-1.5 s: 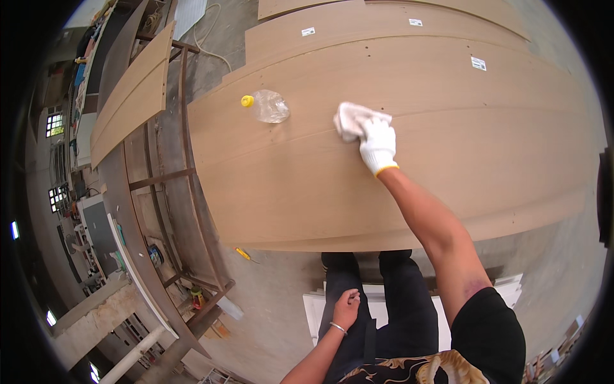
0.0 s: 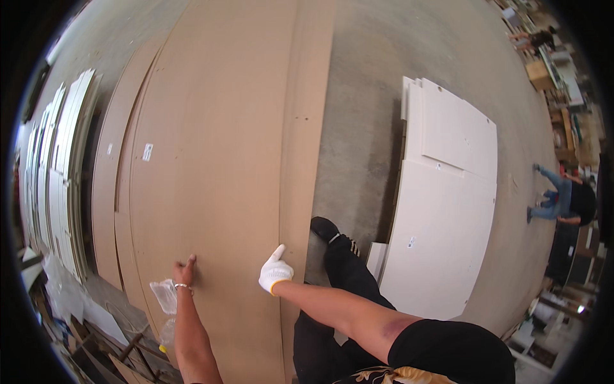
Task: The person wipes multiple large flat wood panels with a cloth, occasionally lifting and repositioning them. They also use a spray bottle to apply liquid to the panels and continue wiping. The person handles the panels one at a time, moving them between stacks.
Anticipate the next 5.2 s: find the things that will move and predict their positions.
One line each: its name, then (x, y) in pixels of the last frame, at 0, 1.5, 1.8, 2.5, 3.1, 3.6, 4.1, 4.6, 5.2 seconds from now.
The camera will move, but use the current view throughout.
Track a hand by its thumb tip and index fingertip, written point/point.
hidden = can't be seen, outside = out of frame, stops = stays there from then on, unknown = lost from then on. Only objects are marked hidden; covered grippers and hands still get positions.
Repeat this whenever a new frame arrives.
long brown wood panel: (245, 154) (284, 109) (298, 121) (327, 106) (391, 108) (430, 87) (378, 62) (402, 85) (410, 154)
left hand: (194, 257)/(181, 264) (291, 307)/(296, 306) (313, 301)/(313, 292) (353, 257)/(345, 254) (432, 120)/(420, 127) (384, 91)/(363, 100) outside/(277, 5) outside (448, 43)/(447, 42)
right hand: (269, 271)/(285, 246) (270, 78)/(278, 78) (286, 30)/(289, 37) outside outside (532, 71)/(527, 69) (531, 193)/(524, 186) (454, 302)/(452, 305) (350, 348)/(349, 350)

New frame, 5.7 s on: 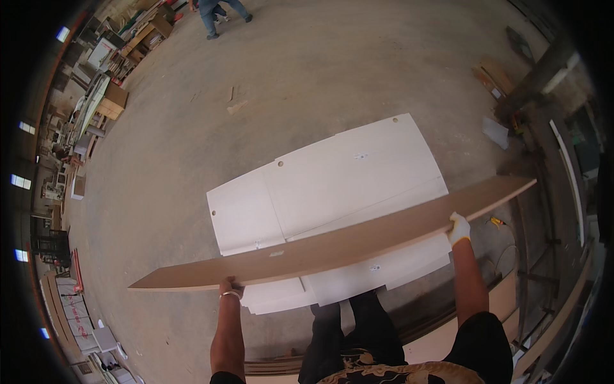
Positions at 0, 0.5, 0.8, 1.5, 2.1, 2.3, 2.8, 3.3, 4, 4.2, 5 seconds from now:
long brown wood panel: (326, 250) (321, 205) (327, 199) (310, 194) (306, 190) (296, 191) (248, 265) stops
long brown wood panel: (370, 370) (370, 370) (370, 370) (370, 370) (370, 370) (370, 370) (370, 370) (370, 370) (380, 362) (379, 355) (371, 349)
left hand: (232, 275)/(233, 273) (246, 239)/(245, 236) (250, 243)/(251, 239) (272, 262)/(272, 267) unknown
right hand: (451, 215)/(453, 211) (431, 169)/(431, 168) (425, 174)/(426, 172) (407, 192)/(421, 185) (386, 185)/(400, 176) (392, 182)/(405, 172) (360, 221)/(363, 206) (350, 294)/(350, 292) (313, 348)/(316, 341) (313, 347)/(316, 342) (317, 341)/(321, 337)

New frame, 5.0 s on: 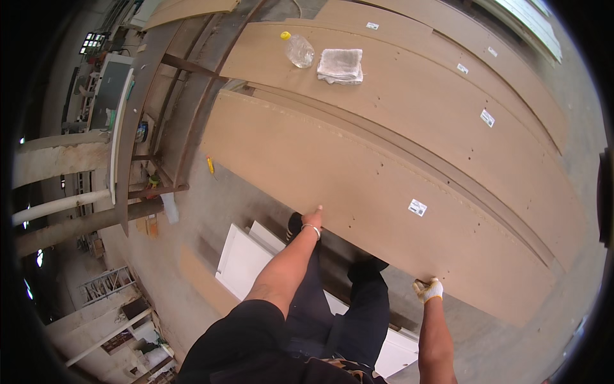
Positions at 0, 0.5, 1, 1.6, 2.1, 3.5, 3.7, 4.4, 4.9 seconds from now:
off-white cloth: (341, 66) (341, 66) (338, 62) (386, 169) (432, 264) (448, 264) (448, 263) (447, 264) (451, 257)
left hand: (319, 206)/(313, 210) (295, 183)/(274, 165) (306, 166)/(288, 128) (293, 160)/(279, 125) (314, 139)/(299, 143) (311, 138)/(296, 138) (309, 141)/(295, 140) (314, 151)/(302, 148) (304, 151)/(296, 144)
right hand: (433, 279)/(427, 276) (357, 227)/(360, 231) (340, 84)/(339, 71) (394, 191)/(390, 166) (432, 268)/(434, 267) (451, 267)/(450, 268) (451, 267)/(450, 267) (449, 268)/(449, 264) (453, 260)/(453, 261)

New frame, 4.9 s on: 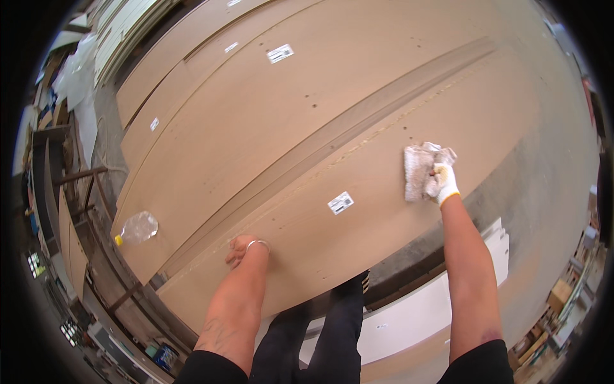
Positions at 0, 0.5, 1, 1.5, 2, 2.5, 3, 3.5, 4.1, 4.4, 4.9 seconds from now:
off-white cloth: (425, 170) (410, 170) (418, 176) (418, 179) (420, 180) (426, 181) (425, 180) (418, 179) (412, 180) (413, 183) (423, 184)
left hand: (243, 255)/(233, 259) (239, 271)/(235, 263) (242, 263)/(240, 258) (240, 260)/(242, 258) (236, 261)/(237, 262) (248, 260)/(246, 261) (246, 260)/(243, 262) (238, 262)/(237, 256) (224, 262)/(226, 263) (228, 253)/(226, 256) (235, 259)/(235, 258)
right hand: (430, 168)/(431, 168) (419, 167)/(420, 167) (425, 174)/(425, 175) (423, 178)/(424, 175) (426, 178)/(427, 177) (431, 181)/(430, 178) (430, 179)/(430, 177) (425, 179)/(425, 178) (420, 180)/(420, 179) (418, 183)/(419, 182) (428, 184)/(430, 183)

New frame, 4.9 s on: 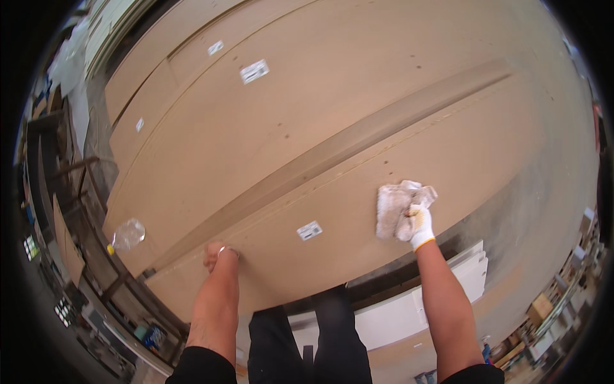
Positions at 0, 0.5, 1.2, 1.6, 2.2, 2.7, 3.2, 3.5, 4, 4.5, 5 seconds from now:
off-white cloth: (402, 208) (420, 192) (227, 271) (208, 248) (228, 245) (219, 255) (271, 199) (179, 257) (173, 270) (167, 289) (195, 321)
clear plastic bottle with yellow cap: (128, 235) (128, 235) (128, 235) (126, 230) (158, 280) (170, 265) (138, 224) stops
left hand: (218, 256)/(218, 254) (219, 242)/(213, 256) (150, 234)/(130, 234) (144, 219)/(137, 221) (176, 266)/(177, 265) (176, 262)/(171, 252) (153, 220)/(134, 210) (214, 311)/(201, 303) (237, 317)/(223, 306) (234, 318)/(222, 306) (231, 317)/(226, 305)
right hand: (407, 210)/(410, 209) (425, 199)/(422, 191) (227, 278)/(230, 251) (212, 264)/(212, 234) (234, 258)/(233, 236) (233, 253)/(225, 239) (272, 216)/(267, 197) (186, 268)/(175, 258) (179, 275)/(169, 267) (175, 296)/(170, 291) (196, 321)/(192, 318)

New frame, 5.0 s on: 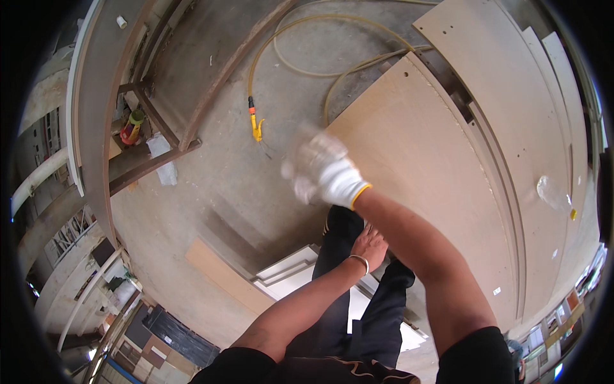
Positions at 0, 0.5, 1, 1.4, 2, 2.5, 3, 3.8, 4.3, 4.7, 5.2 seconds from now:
off-white cloth: (310, 165) (400, 257) (355, 213) (454, 318) (473, 307) (468, 305) (481, 334) (513, 305) (512, 306) (510, 264) (468, 309)
left hand: (383, 244)/(392, 226) (361, 294)/(367, 279) (330, 213)/(331, 202) (459, 192)/(461, 184) (504, 291)/(509, 291) (498, 299)/(508, 297) (495, 300)/(505, 295) (490, 299)/(500, 294) (491, 298)/(501, 296) (430, 300)/(445, 292) (447, 294)/(459, 287)
right hand: (313, 170)/(305, 151) (393, 257)/(386, 245) (355, 228)/(355, 210) (449, 319)/(454, 317) (466, 309)/(472, 308) (464, 309)/(471, 304) (479, 332)/(481, 335) (509, 306)/(515, 303) (510, 305)/(514, 304) (503, 269)/(508, 263) (464, 320)/(466, 313)

